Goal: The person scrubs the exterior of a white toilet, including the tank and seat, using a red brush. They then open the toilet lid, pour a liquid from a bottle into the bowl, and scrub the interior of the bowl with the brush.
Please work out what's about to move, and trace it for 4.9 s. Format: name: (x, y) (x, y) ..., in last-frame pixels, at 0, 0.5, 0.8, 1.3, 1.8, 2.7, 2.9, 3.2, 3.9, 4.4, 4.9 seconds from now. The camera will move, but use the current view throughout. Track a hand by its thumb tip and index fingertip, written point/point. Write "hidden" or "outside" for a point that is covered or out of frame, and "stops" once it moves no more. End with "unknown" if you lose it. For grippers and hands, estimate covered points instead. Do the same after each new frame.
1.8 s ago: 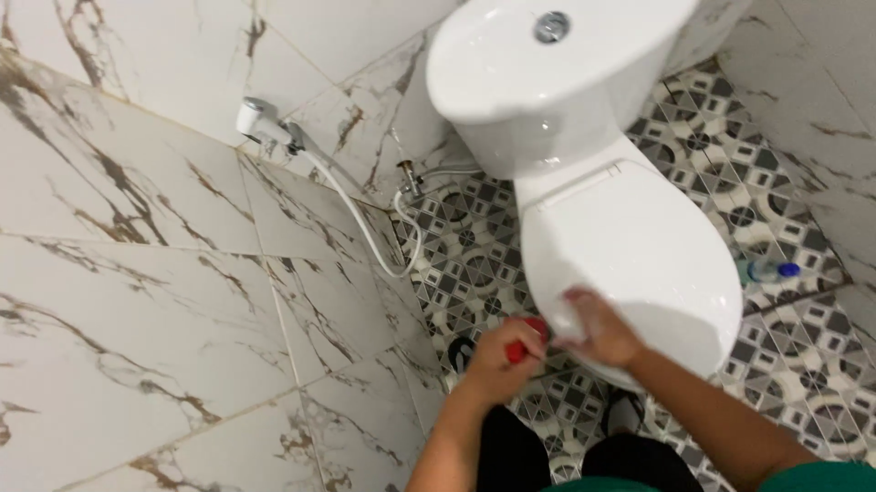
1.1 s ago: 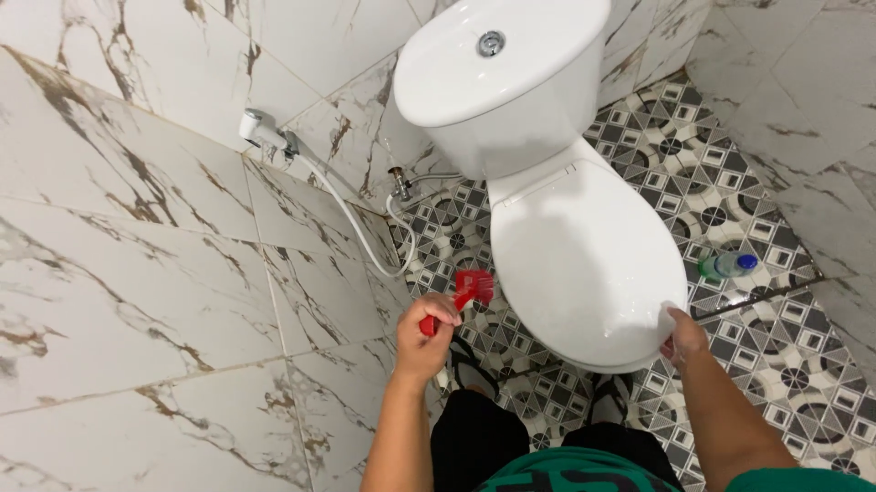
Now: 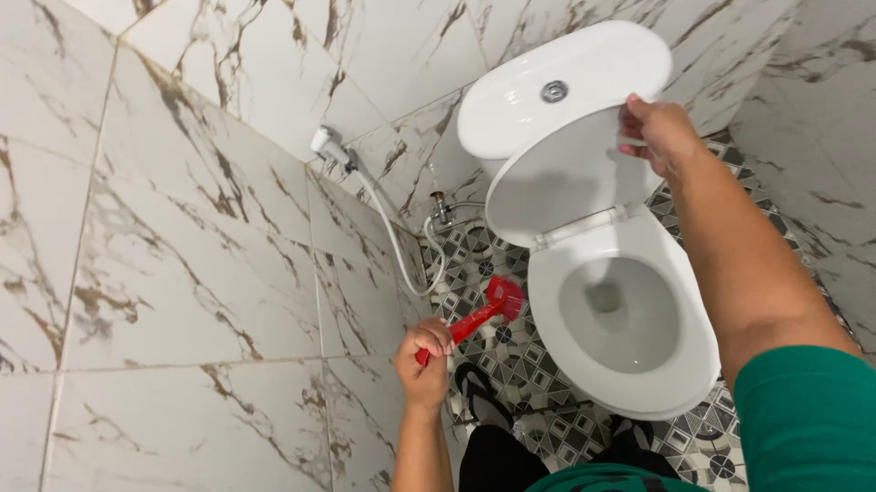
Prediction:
red toilet brush: (474, 321) (471, 329) (515, 335) outside outside outside outside outside (735, 405) (697, 431) (718, 480)
white toilet lid: (572, 175) (569, 158) (622, 170) stops
plastic bottle of green liquid: (746, 332) (746, 332) (746, 332) (746, 332) (746, 332) (746, 332) (746, 332) (746, 332) (746, 332) (757, 323) outside
blue bottle cap: (767, 330) (767, 330) (767, 330) (767, 330) (767, 330) (767, 330) (767, 330) (767, 330) (767, 330) (794, 370) (823, 413)
left hand: (442, 340)/(436, 353) (444, 350)/(437, 363) (495, 358)/(493, 374) outside outside outside outside outside (730, 428)/(717, 423) (702, 451)/(694, 459) (730, 479)/(737, 460)
right hand: (630, 99)/(621, 115) (604, 123)/(634, 81) (589, 270)/(577, 239) (667, 451)/(668, 419) outside unknown

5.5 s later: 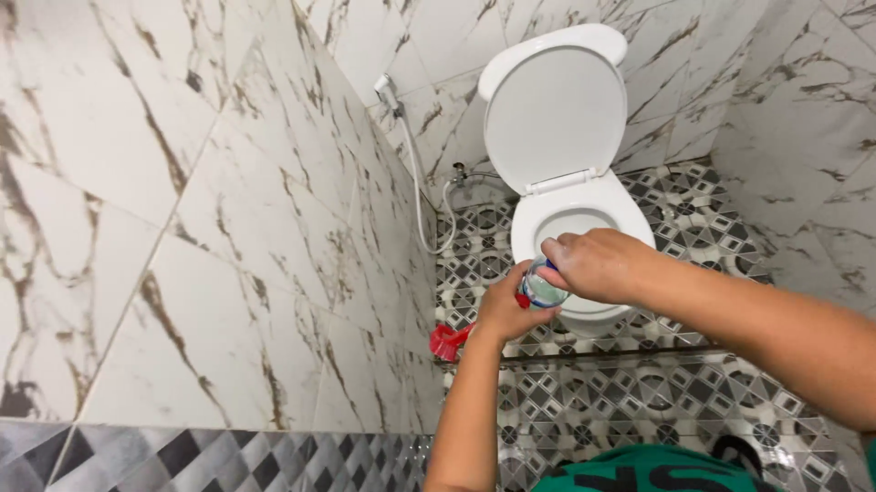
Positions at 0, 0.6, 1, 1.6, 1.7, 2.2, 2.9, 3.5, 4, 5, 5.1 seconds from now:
red toilet brush: (468, 331) (475, 275) (515, 249) (533, 241) (531, 238) (530, 201) (534, 206) stops
plastic bottle of green liquid: (543, 284) (476, 268) (543, 212) (671, 184) (668, 189) (656, 203) (650, 198) (657, 199) stops
blue bottle cap: (552, 265) (517, 226) hidden hidden hidden hidden hidden hidden hidden hidden hidden
left hand: (556, 313)/(532, 261) (515, 285)/(496, 231) (556, 257)/(528, 198) (559, 230)/(548, 225) (552, 223)/(543, 220) (554, 202)/(537, 202) (555, 209)/(538, 210) (558, 210)/(540, 211) stops
right hand: (539, 272)/(562, 257) (532, 258)/(506, 251) (539, 255)/(546, 189) (666, 246)/(660, 205) (666, 252)/(660, 214) (655, 271)/(650, 240) stops

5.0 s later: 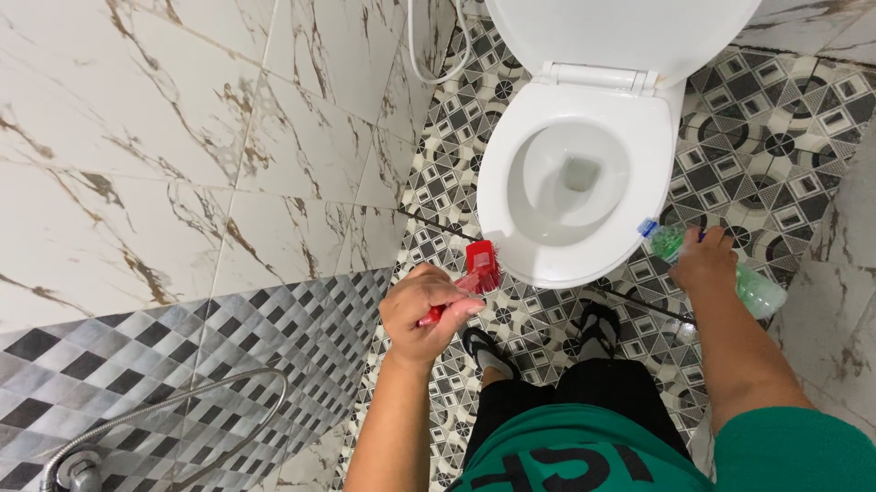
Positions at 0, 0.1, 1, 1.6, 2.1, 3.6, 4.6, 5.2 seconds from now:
red toilet brush: (464, 284) (464, 284) (459, 287) (459, 290) (462, 294) (458, 308) (414, 350) (483, 349)
plastic bottle of green liquid: (709, 267) (709, 265) (714, 267) (713, 267) (715, 269) (644, 255) outside outside
left hand: (488, 308)/(459, 297) (487, 308)/(459, 297) (488, 306)/(461, 298) (489, 310)/(461, 302) (490, 313)/(462, 304) (504, 306)/(484, 260) (598, 397)/(629, 285) (652, 443)/(742, 378)
right hand: (671, 274)/(697, 230) (672, 274)/(697, 229) (678, 274)/(699, 229) (682, 268)/(698, 226) (686, 264)/(698, 229) (616, 254)/(673, 192) outside/(658, 474) outside

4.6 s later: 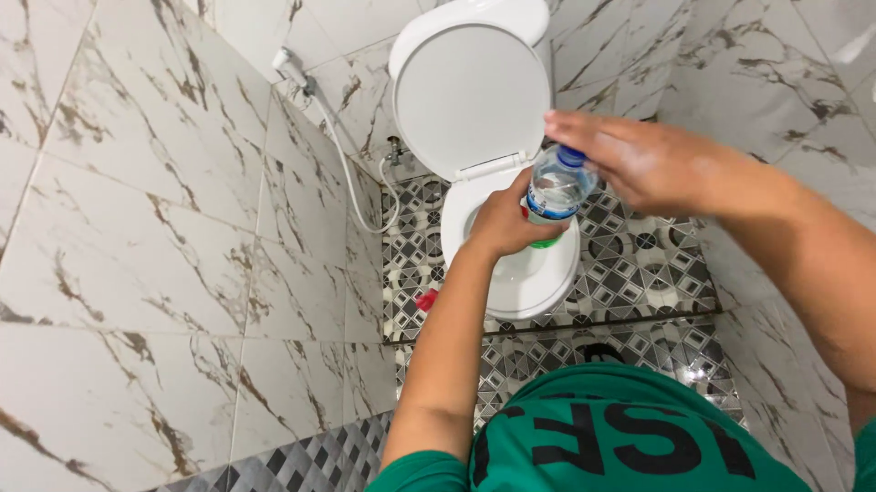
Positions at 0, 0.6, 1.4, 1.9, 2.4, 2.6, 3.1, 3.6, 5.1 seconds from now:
red toilet brush: (441, 290) (485, 261) (604, 185) (504, 206) (495, 204) (524, 195) (545, 270) (544, 245) (536, 255)
plastic bottle of green liquid: (554, 195) (664, 208) (749, 195) (667, 278) (667, 254) stops
blue bottle cap: (571, 154) (735, 180) (798, 188) (689, 282) (683, 249) stops
left hand: (563, 232)/(539, 169) (615, 251)/(623, 181) (641, 196)/(639, 170) (457, 211)/(451, 217) (475, 235)/(470, 247) (529, 234)/(524, 241) (573, 309)/(551, 312) (572, 283)/(548, 297) (555, 289)/(534, 307)
right hand: (587, 170)/(553, 134) (678, 208)/(675, 165) (728, 228)/(747, 219) (678, 309)/(701, 311) (664, 286)/(676, 287) (588, 252)/(583, 271) (549, 290)/(542, 280) (545, 267)/(543, 258) (540, 286)/(534, 282)

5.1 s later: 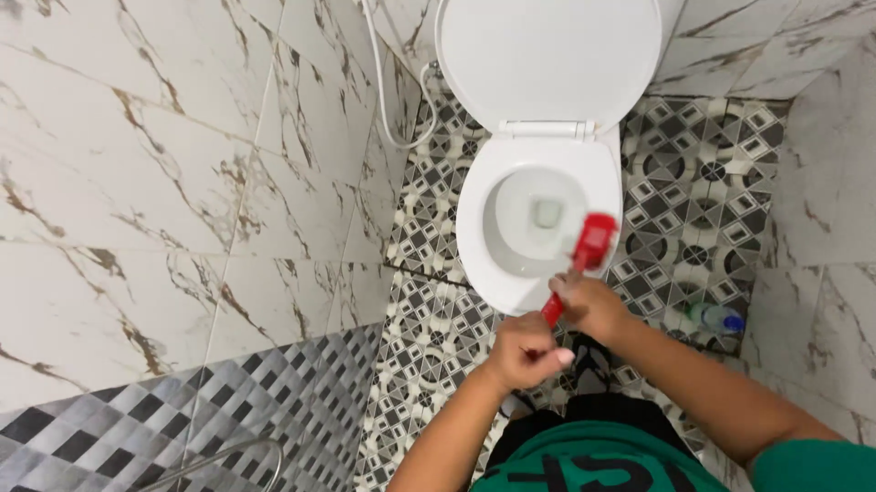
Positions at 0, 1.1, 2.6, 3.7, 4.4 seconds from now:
red toilet brush: (567, 287) (562, 306) (690, 135) (576, 101) (633, 119)
left hand: (568, 358)/(537, 362) (563, 362)/(536, 366) (422, 352)/(422, 349) (379, 286)/(381, 282) (396, 251)/(399, 248)
right hand: (558, 308)/(554, 299) (557, 315)/(559, 263) (775, 166)/(798, 173) (659, 118)/(687, 105) (712, 152)/(720, 111)

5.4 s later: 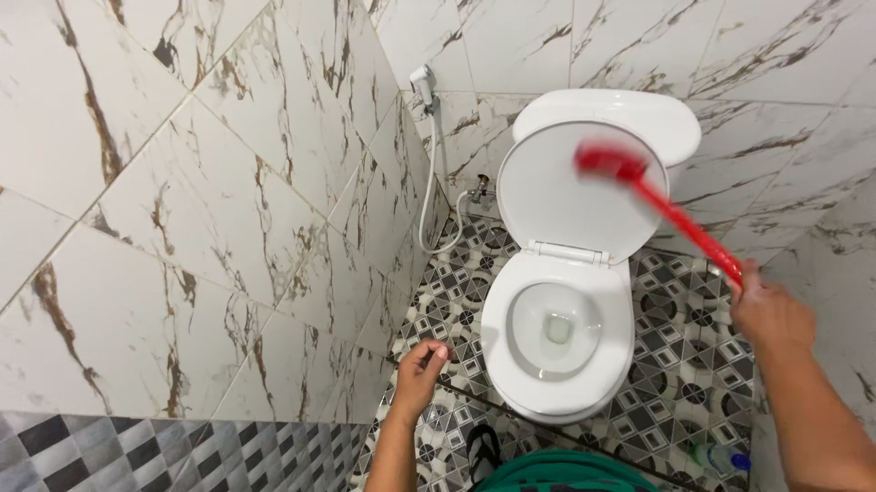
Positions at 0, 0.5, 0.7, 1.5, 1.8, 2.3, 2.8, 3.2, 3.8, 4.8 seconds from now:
red toilet brush: (668, 210) (614, 200) (613, 206) (608, 249) (642, 278) (673, 291) (646, 291) (561, 277) (554, 308) (570, 322)
left hand: (445, 351)/(450, 354) (435, 348)/(440, 351) (425, 334)/(429, 338) (419, 300)/(423, 305) (424, 294)/(429, 299) (416, 308)/(421, 314) (426, 316)/(431, 320) (437, 317)/(441, 321) (420, 311)/(427, 314) (409, 306)/(418, 311)
right hand: (731, 287)/(750, 273) (670, 260)/(686, 255) (684, 278)/(696, 258) (665, 298)/(681, 302) (693, 328)/(714, 335) (727, 347)/(739, 324) (678, 332)/(686, 325) (609, 299)/(628, 322) (593, 348)/(601, 338) (596, 372)/(610, 368)

